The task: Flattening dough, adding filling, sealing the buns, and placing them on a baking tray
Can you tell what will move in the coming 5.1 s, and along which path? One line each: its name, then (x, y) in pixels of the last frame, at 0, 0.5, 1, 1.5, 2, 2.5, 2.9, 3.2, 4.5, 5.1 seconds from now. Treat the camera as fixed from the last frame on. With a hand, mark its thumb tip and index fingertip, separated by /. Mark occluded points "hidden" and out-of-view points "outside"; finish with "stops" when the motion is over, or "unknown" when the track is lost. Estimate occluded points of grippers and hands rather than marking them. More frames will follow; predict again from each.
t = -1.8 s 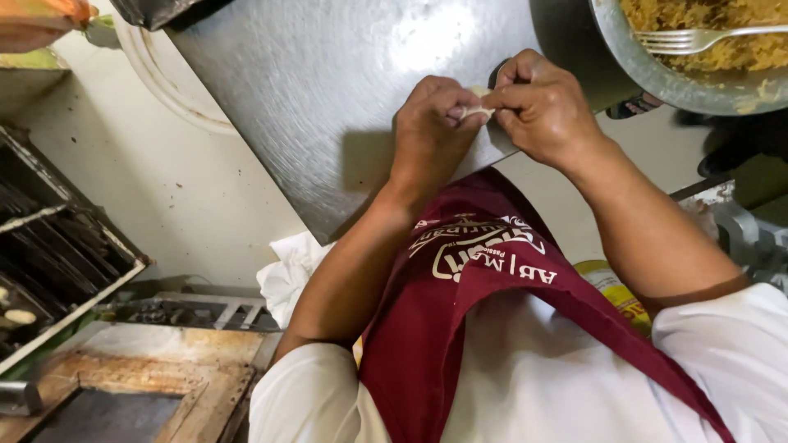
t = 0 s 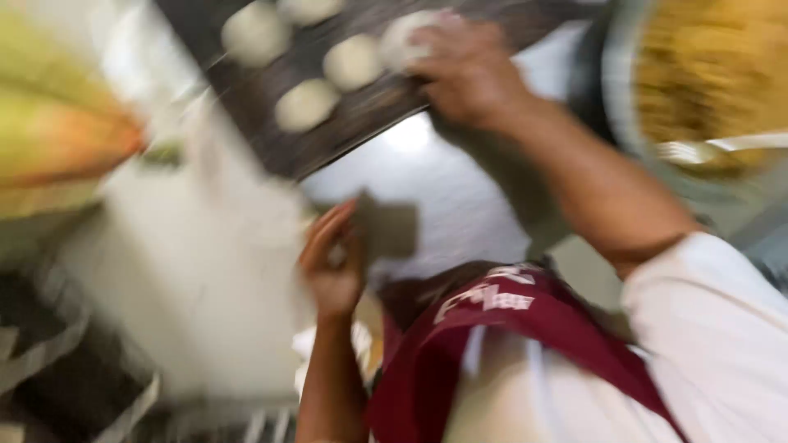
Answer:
round filled dough bun: hidden hidden hidden (492, 201) (494, 207) (484, 216) (441, 248) (354, 234) (602, 183) (511, 203)
metal fork: (724, 146) (724, 146) (724, 146) (724, 146) (724, 146) (699, 145) (696, 160) (677, 127) (718, 146) (718, 146)
left hand: (349, 227)/(350, 213) (429, 196)/(430, 185) (500, 199)/(496, 187) (511, 246)/(513, 219) (508, 248)/(498, 217) (487, 228)/(482, 217) (454, 243)/(449, 234) (368, 244)/(334, 223) (627, 189)/(600, 153) (527, 209)/(516, 201)

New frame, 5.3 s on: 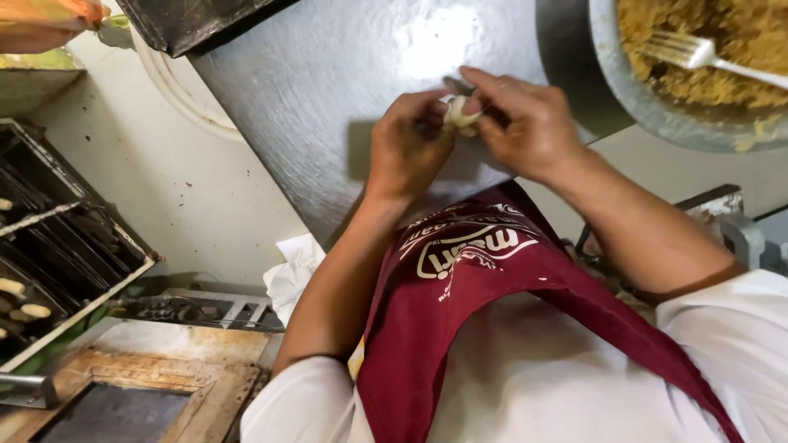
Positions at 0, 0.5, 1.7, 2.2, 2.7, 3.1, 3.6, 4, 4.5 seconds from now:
round filled dough bun: (461, 114) (452, 109) outside outside stops
round filled dough bun: hidden hidden hidden hidden hidden outside (408, 157) (432, 147) (426, 149)
metal fork: (724, 64) (724, 64) (724, 64) (724, 64) (724, 64) (724, 64) (724, 64) (724, 64) (690, 67)
left hand: (451, 125)/(451, 103) (436, 128)/(425, 106) (209, 35)/(192, 3) (248, 92)/(229, 70) (328, 102)/(316, 78) (361, 182)/(351, 166) (438, 212)/(436, 166) (474, 216)/(466, 166) (421, 156)/(385, 127)
right hand: (480, 111)/(466, 70) (473, 98)/(445, 59) outside unknown

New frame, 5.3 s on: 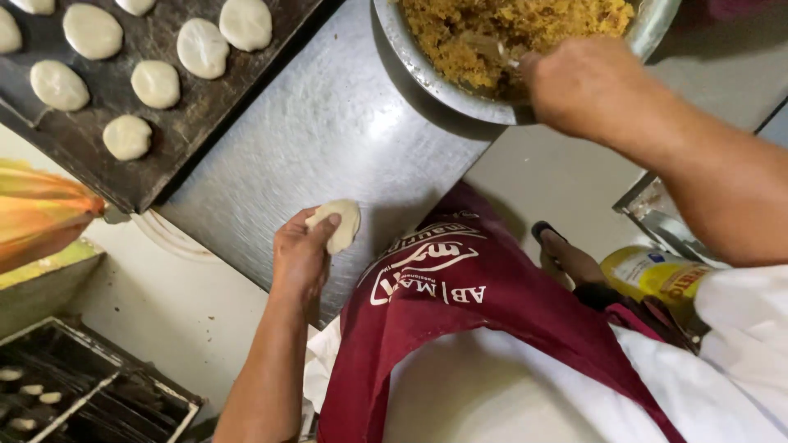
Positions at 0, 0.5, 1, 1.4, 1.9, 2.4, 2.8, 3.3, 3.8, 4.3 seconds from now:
round filled dough bun: (336, 225) (406, 123) (489, 55) (390, 155) (358, 179) (395, 169) (391, 170) (381, 181) outside outside
metal fork: (517, 63) (562, 65) (601, 14) (550, 57) stops
left hand: (334, 217)/(332, 212) (385, 113)/(396, 101) (461, 50)/(476, 23) (392, 161)/(383, 124) (373, 207)/(322, 151) (387, 168)/(385, 169) (381, 174)/(367, 147) (163, 111)/(137, 93) (185, 53)/(160, 42) (242, 49)/(226, 5)
right hand: (545, 81)/(555, 91) (601, 85)/(574, 68) (613, 32)/(610, 1) (419, 143)/(403, 127) (370, 182)/(351, 159) (401, 167)/(383, 156) (395, 151)/(362, 126) (376, 183)/(369, 165) (285, 2)/outside outside

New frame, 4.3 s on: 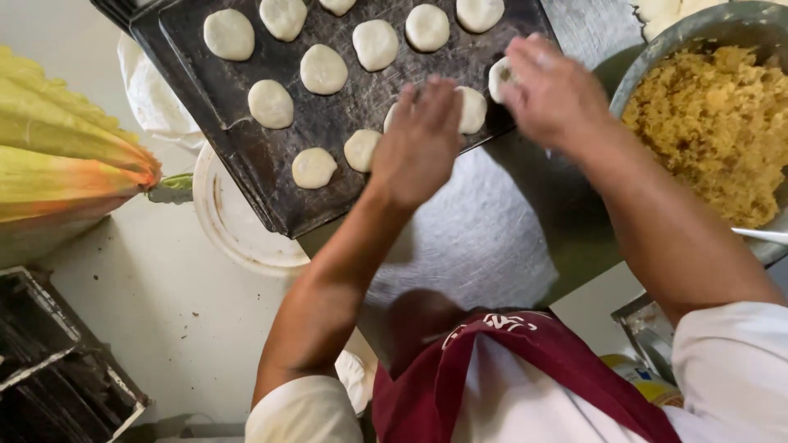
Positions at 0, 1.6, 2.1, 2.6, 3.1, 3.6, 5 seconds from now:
metal fork: (757, 234) (757, 234) (757, 234) (757, 234) (757, 234) (724, 229) outside
left hand: (460, 132)/(456, 91) (329, 11)/outside (315, 91)/(263, 44) unknown
right hand: (499, 91)/(507, 50) outside (415, 99)/(398, 55) (350, 209)/(349, 152) (461, 161)/(466, 132) outside/(778, 243) outside

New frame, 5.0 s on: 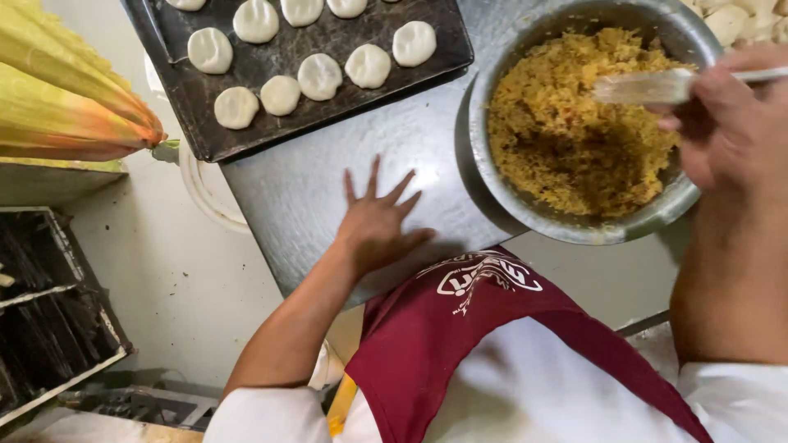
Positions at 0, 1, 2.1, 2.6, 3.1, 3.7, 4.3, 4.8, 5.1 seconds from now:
metal fork: (696, 81) outside hidden outside (396, 19) (363, 49) outside outside outside
left hand: (435, 233)/(421, 191) (288, 210)/(238, 196) (292, 203)/(246, 191) (268, 223)/(240, 208) (194, 260)/(175, 253) (213, 254)/(195, 249) (243, 297)/(225, 304) (264, 284)/(245, 289) (271, 293)/(253, 298)
right hand: (695, 71)/(713, 72) outside unknown

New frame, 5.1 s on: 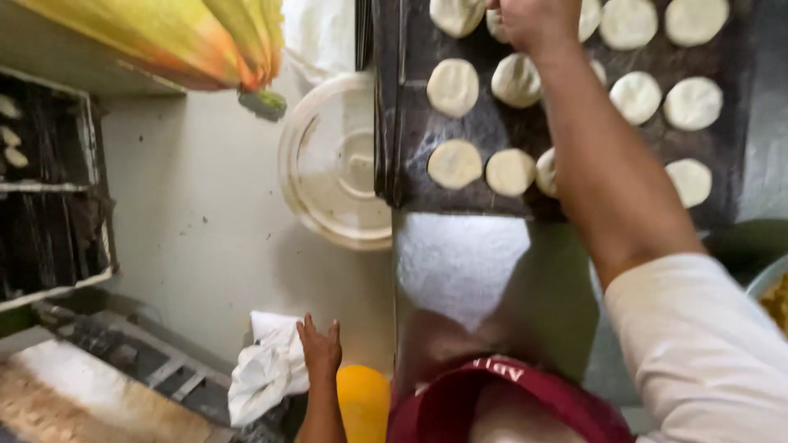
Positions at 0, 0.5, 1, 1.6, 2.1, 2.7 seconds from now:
metal fork: (498, 8) (474, 62) (549, 83) (529, 143) (569, 172) (546, 284)
dark metal baking tray: (566, 98) (566, 98) (566, 98) (566, 98) (566, 98) (550, 104)
left hand: (335, 322)/(308, 316) (336, 322)/(309, 317) (334, 324)/(307, 317) (304, 309)/(277, 298) (363, 180)/(353, 167) (411, 146)/(375, 158)

